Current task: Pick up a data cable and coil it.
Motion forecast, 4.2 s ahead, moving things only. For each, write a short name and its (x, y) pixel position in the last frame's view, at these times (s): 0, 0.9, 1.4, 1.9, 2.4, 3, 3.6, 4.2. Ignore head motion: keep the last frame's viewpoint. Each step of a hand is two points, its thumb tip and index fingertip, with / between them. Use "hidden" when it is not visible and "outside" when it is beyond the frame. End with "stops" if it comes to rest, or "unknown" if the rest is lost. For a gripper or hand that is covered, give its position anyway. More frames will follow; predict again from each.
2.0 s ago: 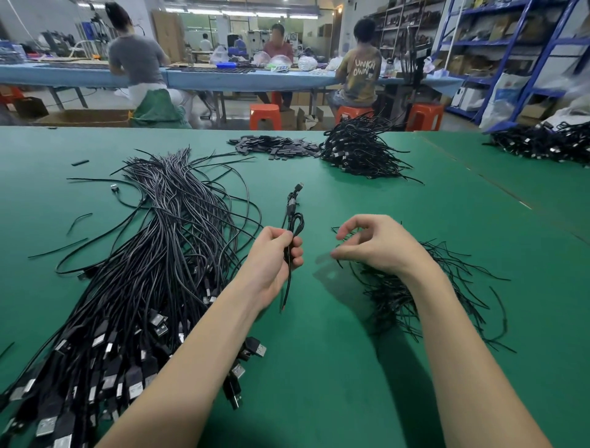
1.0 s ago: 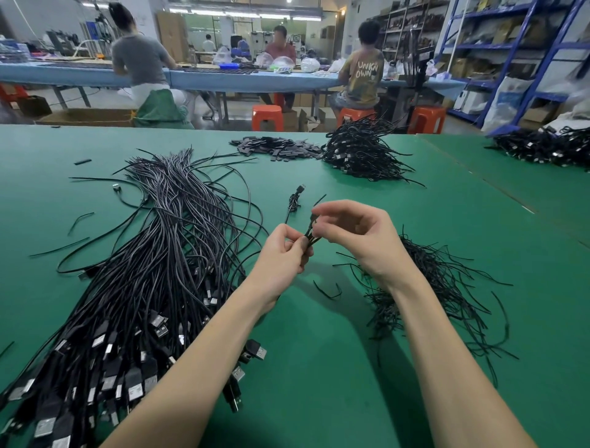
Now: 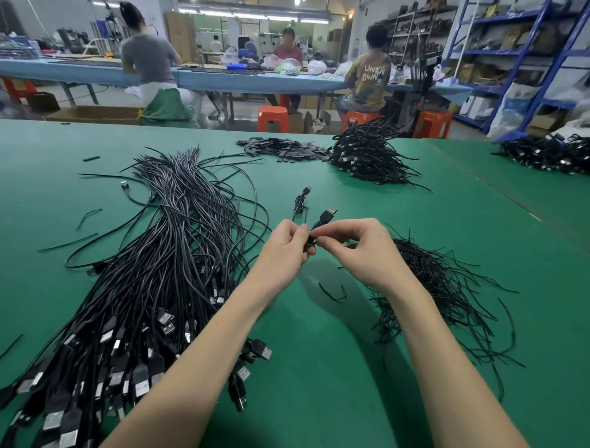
black USB cable: (313, 236) (321, 243) (314, 237) (296, 242) (288, 241) (291, 237) (298, 239) (300, 226)
black twist tie: (307, 222) (315, 223) (309, 234) (307, 229) stops
left hand: (303, 225)/(304, 239) (317, 236)/(314, 241) (308, 241)/(307, 240) (309, 241)/(306, 239) (303, 241)/(303, 239) (301, 239)/(306, 228) (301, 232)/(303, 227) (308, 232)/(305, 218)
right hand: (319, 238)/(309, 236) (332, 247)/(337, 226) (309, 226)/(318, 209) (314, 234)/(328, 225) (305, 235)/(310, 231) (306, 231)/(308, 234) (309, 233)/(308, 231) (305, 238)/(309, 239)

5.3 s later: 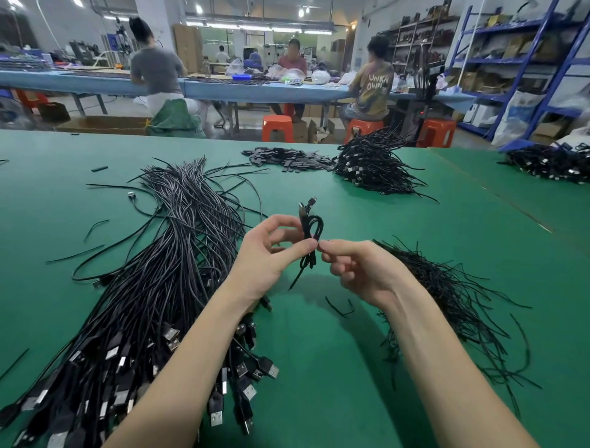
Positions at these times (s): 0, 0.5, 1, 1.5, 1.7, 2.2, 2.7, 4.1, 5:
black USB cable: (311, 239) (298, 245) (293, 237) (297, 241) (292, 242) (293, 244) (301, 243) (318, 209) (314, 211)
black twist tie: (317, 243) (305, 246) (305, 240) (306, 242) (301, 243) (302, 247) (310, 246) hidden hidden
left hand: (319, 242)/(307, 225) (304, 242)/(296, 229) (302, 235)/(288, 223) (304, 238)/(292, 225) (297, 237)/(288, 228) (297, 239)/(287, 230) (302, 246)/(298, 235) (319, 215)/(307, 211) (261, 222)/(265, 253)
right hand: (314, 249)/(318, 249) (311, 248)/(312, 248) (305, 248)/(311, 238) (305, 244)/(309, 253) (305, 236)/(305, 253) (307, 247)/(309, 255) (311, 248)/(307, 255) (301, 270)/(306, 287) (296, 266)/(290, 265)

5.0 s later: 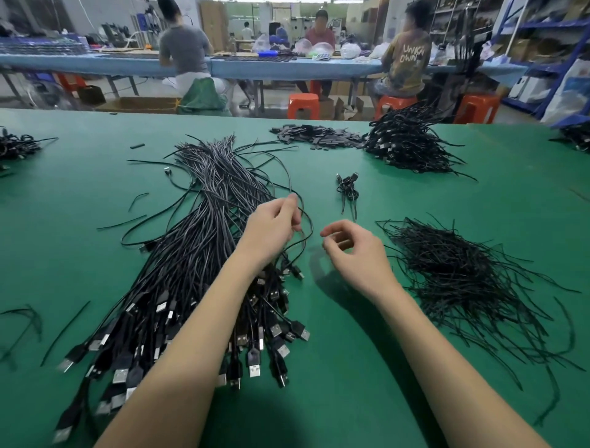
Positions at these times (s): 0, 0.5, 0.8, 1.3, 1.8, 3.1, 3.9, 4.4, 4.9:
black USB cable: (302, 242) (296, 262) (303, 236) (374, 244) (337, 237) (326, 229) (355, 252) (319, 216) (329, 243)
left hand: (294, 194)/(297, 225) (291, 192)/(292, 223) (297, 194)/(300, 226) (314, 182)/(334, 222) (300, 186)/(316, 189) (312, 180)/(356, 186) (363, 227)/(377, 252) (305, 176)/(345, 179) (346, 207)/(379, 244)
right hand: (328, 239)/(321, 238) (286, 283)/(285, 273) (320, 236)/(327, 241) (370, 177)/(374, 183) (360, 261)/(354, 272) (356, 271)/(363, 257) (366, 211)/(359, 213) (340, 268)/(337, 257) (354, 233)/(363, 234)

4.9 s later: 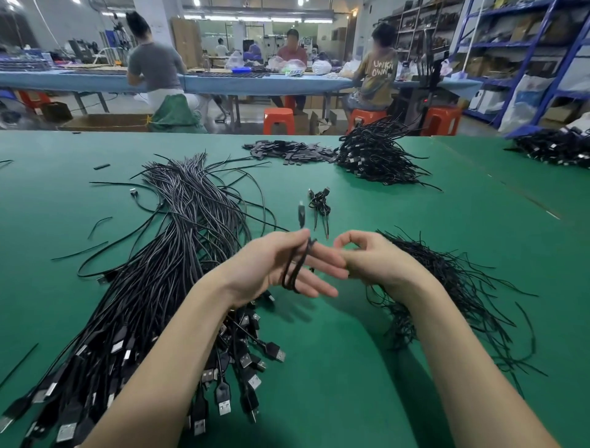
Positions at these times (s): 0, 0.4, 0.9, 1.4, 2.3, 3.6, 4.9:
black USB cable: (296, 263) (297, 251) (288, 249) (316, 240) (329, 233) (313, 230) (348, 262)
black twist tie: hidden hidden hidden hidden hidden (302, 236) (338, 250)
left hand: (310, 227)/(344, 263) (296, 225)/(322, 242) (283, 214)/(288, 232) (301, 214)/(304, 244) (323, 237)/(325, 240) (304, 236)/(302, 244) (339, 261)/(331, 270)
right hand: (322, 251)/(331, 251) (319, 240)/(308, 241) (329, 263)/(319, 265) (318, 227)/(317, 224) (323, 225)/(325, 229) (314, 244)/(310, 245) (339, 254)/(347, 229)

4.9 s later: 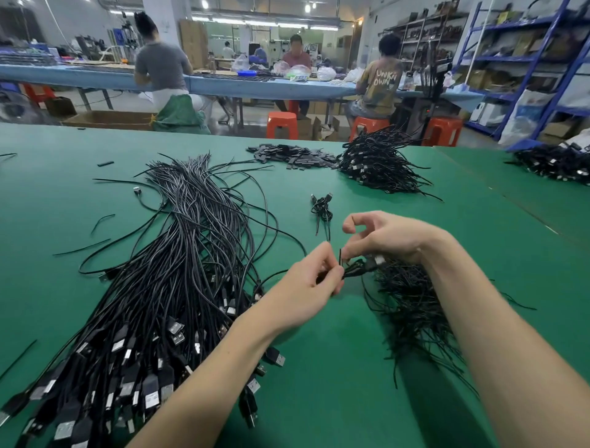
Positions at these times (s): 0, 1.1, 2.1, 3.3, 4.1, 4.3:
black USB cable: (350, 270) (313, 254) (331, 235) (318, 225) stops
black twist tie: (340, 257) (321, 244) (326, 247) (320, 231) (322, 222) (325, 227)
left hand: (342, 268)/(334, 276) (318, 253)/(317, 252) (320, 248)/(319, 230) (315, 227)/(315, 206) (312, 218)/(315, 209) (312, 223)/(315, 214)
right hand: (342, 261)/(350, 237) (316, 248)/(323, 251) (326, 249)/(325, 252) (317, 231)/(320, 234) (322, 229)/(325, 222) (323, 223)/(327, 218)

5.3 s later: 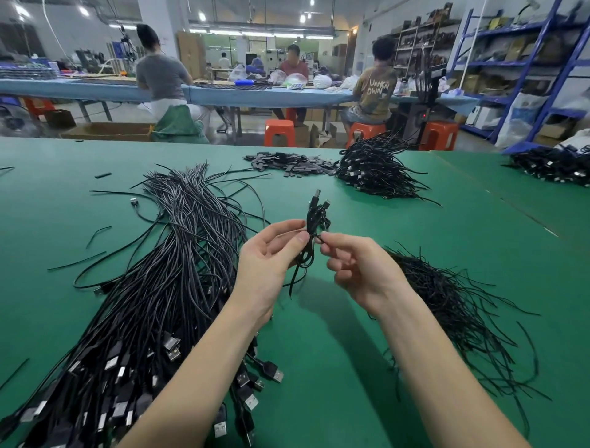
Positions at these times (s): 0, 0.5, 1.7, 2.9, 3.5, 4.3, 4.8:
black USB cable: (309, 240) (310, 253) (299, 212) (296, 217) stops
black USB cable: hidden hidden (299, 281) (293, 269) (349, 267) (321, 283) (317, 269)
black twist tie: (317, 237) (316, 249) hidden hidden hidden hidden hidden
left hand: (306, 237)/(306, 226) (307, 247)/(309, 241) (307, 222)/(300, 218) (285, 214)/(294, 206) (342, 269)/(336, 276) (268, 214)/(283, 212) (325, 237)/(349, 257)
right hand: (317, 239)/(318, 242) (319, 251)/(319, 249) (311, 260)/(311, 288) (290, 292)/(285, 300) (349, 247)/(353, 246) (336, 304)/(324, 305) (331, 237)/(330, 234)

